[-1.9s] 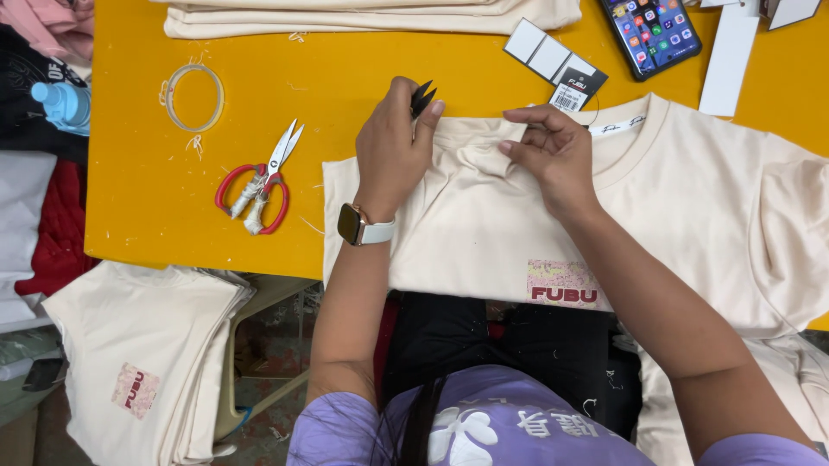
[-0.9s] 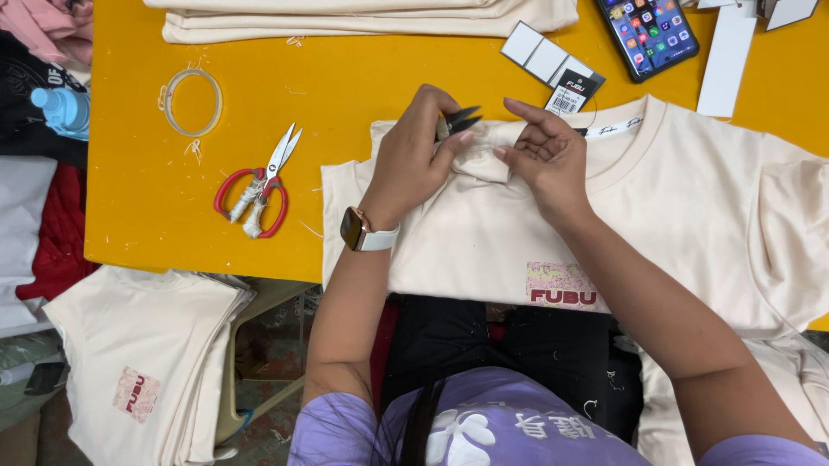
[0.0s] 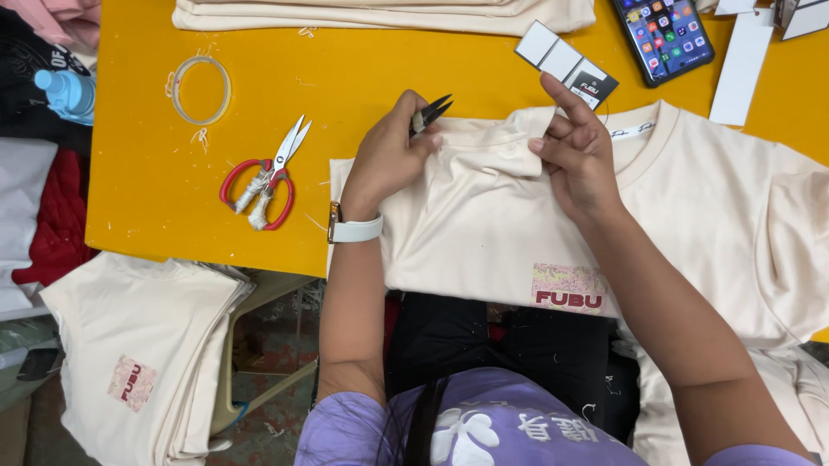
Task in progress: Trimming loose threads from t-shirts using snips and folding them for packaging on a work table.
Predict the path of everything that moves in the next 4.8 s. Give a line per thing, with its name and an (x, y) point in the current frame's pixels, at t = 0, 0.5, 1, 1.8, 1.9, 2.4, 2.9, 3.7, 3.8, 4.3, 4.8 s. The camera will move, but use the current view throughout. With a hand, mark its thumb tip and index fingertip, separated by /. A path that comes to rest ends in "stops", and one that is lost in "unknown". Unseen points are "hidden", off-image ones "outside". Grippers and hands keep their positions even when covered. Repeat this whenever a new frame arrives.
cream FUBU t-shirt: (596, 217) (597, 216) (583, 222) (583, 268) (587, 277) (588, 279) (585, 273) (578, 270) (575, 262) (578, 254) (579, 252)
black thread snips: (429, 114) (422, 108) (392, 95) (350, 253) (337, 264) (367, 264) (392, 306) (432, 282) (426, 260) (440, 258) (436, 267)
left hand: (435, 138)/(424, 122) (427, 136)/(416, 117) (394, 116)/(383, 100) (358, 265)/(358, 246) (355, 275)/(347, 253) (368, 266)/(371, 256) (406, 311)/(401, 294) (453, 279)/(454, 271) (449, 266)/(450, 254) (442, 263)/(446, 245) (450, 266)/(447, 249)
right hand: (531, 144)/(546, 80) (533, 143)/(549, 81) (610, 107)/(618, 79) (722, 348)/(725, 350) (712, 366)/(714, 369) (589, 331)/(591, 327) (612, 383)/(639, 378) (703, 316)/(720, 290) (718, 306)/(726, 277) (702, 290)/(691, 287) (694, 290)/(686, 282)

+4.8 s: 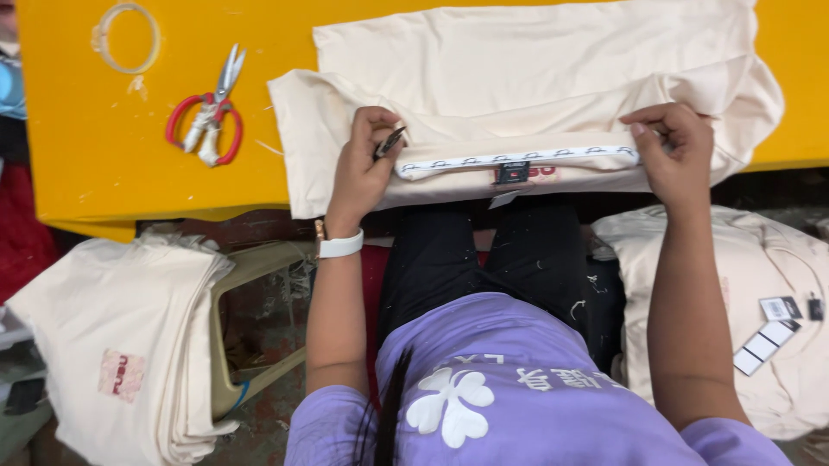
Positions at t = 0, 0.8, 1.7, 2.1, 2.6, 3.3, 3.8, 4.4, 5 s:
cream FUBU t-shirt: (521, 104) (522, 108) (521, 109) (527, 110) (529, 108) (528, 105) (527, 103) (516, 113) (506, 119)
black thread snips: (387, 144) (381, 149) (376, 147) (454, 166) (446, 146) (459, 158) (402, 139) (389, 119) (394, 145)
left hand: (400, 140)/(393, 121) (398, 140)/(391, 130) (396, 138)/(385, 128) (443, 165)/(455, 150) (461, 153)/(443, 127) (459, 163)/(453, 149) (429, 156)/(409, 130) (418, 123)/(408, 103) (423, 144)/(414, 119)
right hand: (637, 125)/(627, 120) (626, 141)/(618, 133) (461, 163)/(456, 150) (465, 164)/(469, 165) (464, 162)/(469, 166) (468, 163)/(471, 165) (464, 165)/(466, 161) (440, 178)/(437, 174) (445, 154)/(444, 164)

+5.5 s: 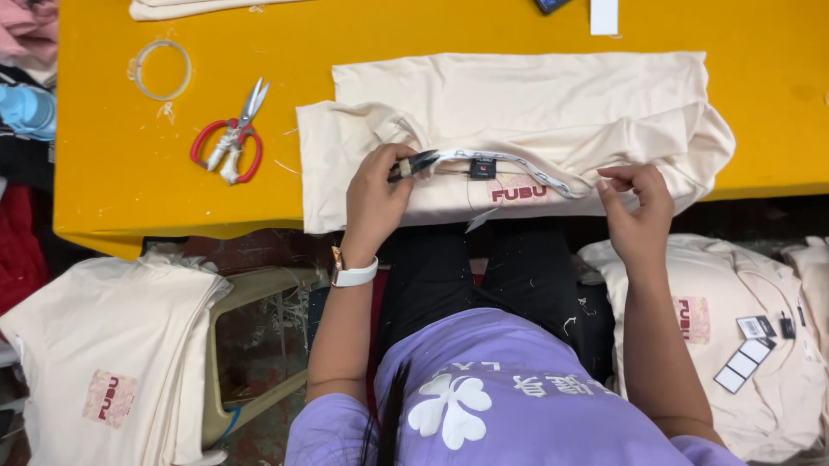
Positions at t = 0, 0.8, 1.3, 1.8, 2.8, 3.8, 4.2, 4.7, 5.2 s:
cream FUBU t-shirt: (516, 142) (512, 142) (520, 144) (528, 148) (548, 149) (511, 129) (515, 132) stops
black thread snips: (413, 164) (593, 219) (486, 119) (517, 99) (506, 140) (313, 69) (302, 86) stops
left hand: (412, 175)/(412, 154) (582, 221)/(594, 202) (524, 119)/(511, 115) (553, 98)/(538, 98) (536, 107)/(534, 105) (320, 69)/(298, 59) (637, 134)/(600, 46) (617, 209)/(620, 139) (497, 143)/(444, 97)
right hand: (595, 182)/(600, 169) (615, 157)/(626, 160) (601, 187)/(596, 174) (602, 201)/(580, 206) (560, 254)/(583, 194) (762, 75)/(770, 67) (731, 36)/(743, 42) (724, 68)/(719, 68) (621, 103)/(607, 78)

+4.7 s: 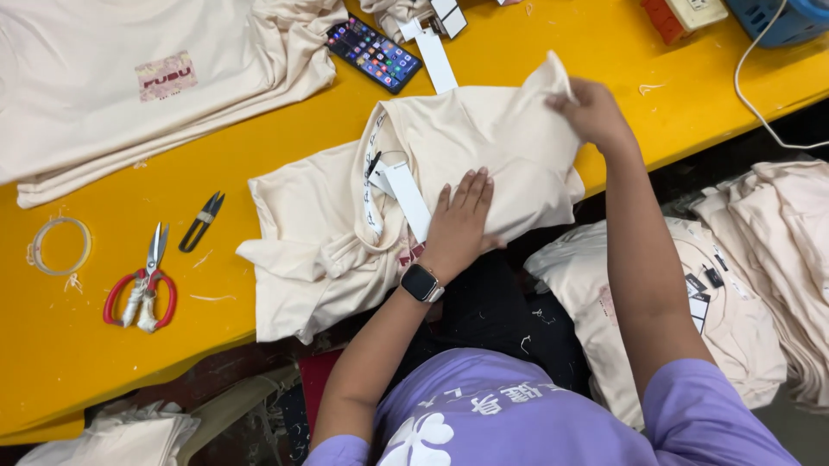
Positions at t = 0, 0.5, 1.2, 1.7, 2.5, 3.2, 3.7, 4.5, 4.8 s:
cream FUBU t-shirt: (417, 201) (408, 206) (410, 203) (416, 204) (405, 207) (414, 219) (409, 220) stops
left hand: (512, 241)/(491, 182) (381, 225)/(324, 200) (355, 267)/(363, 256) (389, 262)/(376, 259) (338, 284)/(342, 241) (373, 306)/(378, 266) (384, 284)/(366, 265) (421, 300)/(422, 284) (416, 300)/(416, 285)
right hand: (545, 106)/(544, 105) (465, 165)/(448, 148) (395, 291)/(404, 276) (503, 265)/(510, 254) (537, 232)/(522, 227) (553, 232)/(537, 264) (551, 248)/(522, 271) (543, 286)/(486, 228) (510, 267)/(494, 237)

